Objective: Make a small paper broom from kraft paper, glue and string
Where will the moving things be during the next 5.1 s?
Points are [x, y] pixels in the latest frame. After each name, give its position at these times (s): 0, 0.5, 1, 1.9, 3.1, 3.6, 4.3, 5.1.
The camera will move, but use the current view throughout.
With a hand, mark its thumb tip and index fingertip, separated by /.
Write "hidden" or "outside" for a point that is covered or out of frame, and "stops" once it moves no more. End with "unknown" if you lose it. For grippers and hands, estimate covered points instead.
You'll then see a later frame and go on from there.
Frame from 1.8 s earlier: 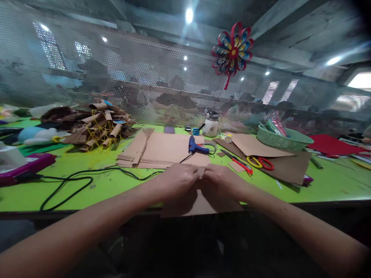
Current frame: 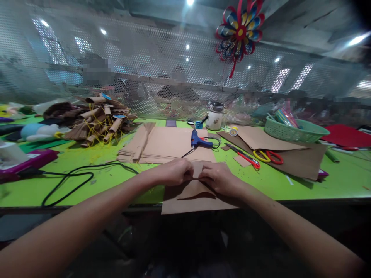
small folded kraft paper piece: [197, 182] [196, 181] [196, 181] [198, 180] [202, 178] [201, 180] [201, 174] [197, 175]
left hand: [189, 179]/[190, 181] [184, 178]/[183, 182] [183, 178]/[186, 182] [188, 173]/[180, 179] [195, 177]/[194, 181] [198, 184]/[197, 187] [194, 177]/[193, 179] [189, 178]/[187, 182]

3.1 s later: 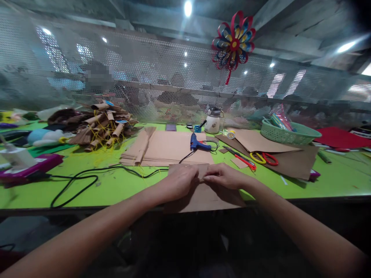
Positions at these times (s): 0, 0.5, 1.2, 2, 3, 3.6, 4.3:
small folded kraft paper piece: [202, 179] [201, 181] [200, 175] [197, 176] [197, 179] [201, 178] [203, 155]
left hand: [195, 178]/[194, 182] [197, 185]/[196, 188] [194, 178]/[193, 180] [189, 179]/[187, 183] [187, 183]/[187, 184] [191, 177]/[191, 177] [191, 155]/[193, 157]
right hand: [205, 179]/[205, 184] [205, 183]/[205, 185] [205, 175]/[206, 179] [207, 175]/[205, 180] [210, 178]/[208, 181] [213, 172]/[215, 176] [210, 148]/[211, 153]

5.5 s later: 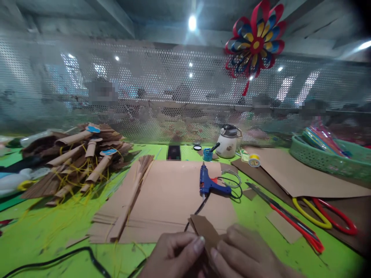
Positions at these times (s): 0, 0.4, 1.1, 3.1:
small folded kraft paper piece: [206, 236] [203, 229] [211, 261] hidden
right hand: [216, 256]/[199, 266] [206, 260]/[197, 260] [219, 267]/[218, 271] [174, 160]/[175, 156]

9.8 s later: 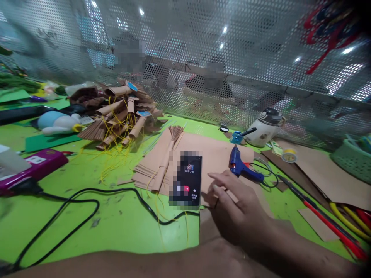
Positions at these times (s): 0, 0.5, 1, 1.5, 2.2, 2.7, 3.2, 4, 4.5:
small folded kraft paper piece: hidden hidden hidden [275, 271] [252, 239] [253, 244] hidden hidden hidden
large kraft paper sheet: [212, 230] [212, 230] [212, 230] [212, 230] [212, 230] [212, 230] [226, 232] [246, 236] [247, 237]
left hand: outside outside outside [260, 271]/[251, 276] [244, 231]/[237, 234] [239, 230]/[231, 237] [242, 241]/[239, 247] outside outside
right hand: [218, 190]/[207, 179] [218, 195]/[209, 185] [217, 203]/[201, 183] [227, 186]/[219, 186] [258, 224]/[254, 233] [268, 240]/[262, 241] unknown

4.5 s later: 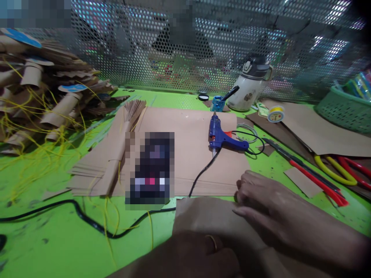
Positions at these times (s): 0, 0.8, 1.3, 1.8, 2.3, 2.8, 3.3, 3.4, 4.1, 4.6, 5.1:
small folded kraft paper piece: hidden [259, 265] [252, 236] [238, 228] [235, 228] [238, 229] [245, 237] [245, 241] [251, 264] [246, 263] [245, 244]
large kraft paper sheet: [226, 228] [239, 225] [246, 216] [250, 258] [247, 262] stops
left hand: outside [234, 245]/[216, 276] [224, 252]/[217, 264] [216, 218]/[212, 238] [220, 223]/[225, 235] [219, 221]/[217, 233] [221, 229]/[222, 242] [222, 231]/[222, 245] [232, 245]/[226, 272] [228, 237]/[224, 251] [219, 251]/[221, 268]
right hand: [238, 208]/[246, 214] [238, 181]/[239, 189] [234, 178]/[233, 183] [240, 177]/[235, 181] [251, 229]/[250, 234] [257, 226]/[247, 224] [265, 219]/[258, 229] [266, 220]/[258, 231] [268, 231]/[272, 245] [268, 235]/[271, 243] [263, 234]/[286, 248]

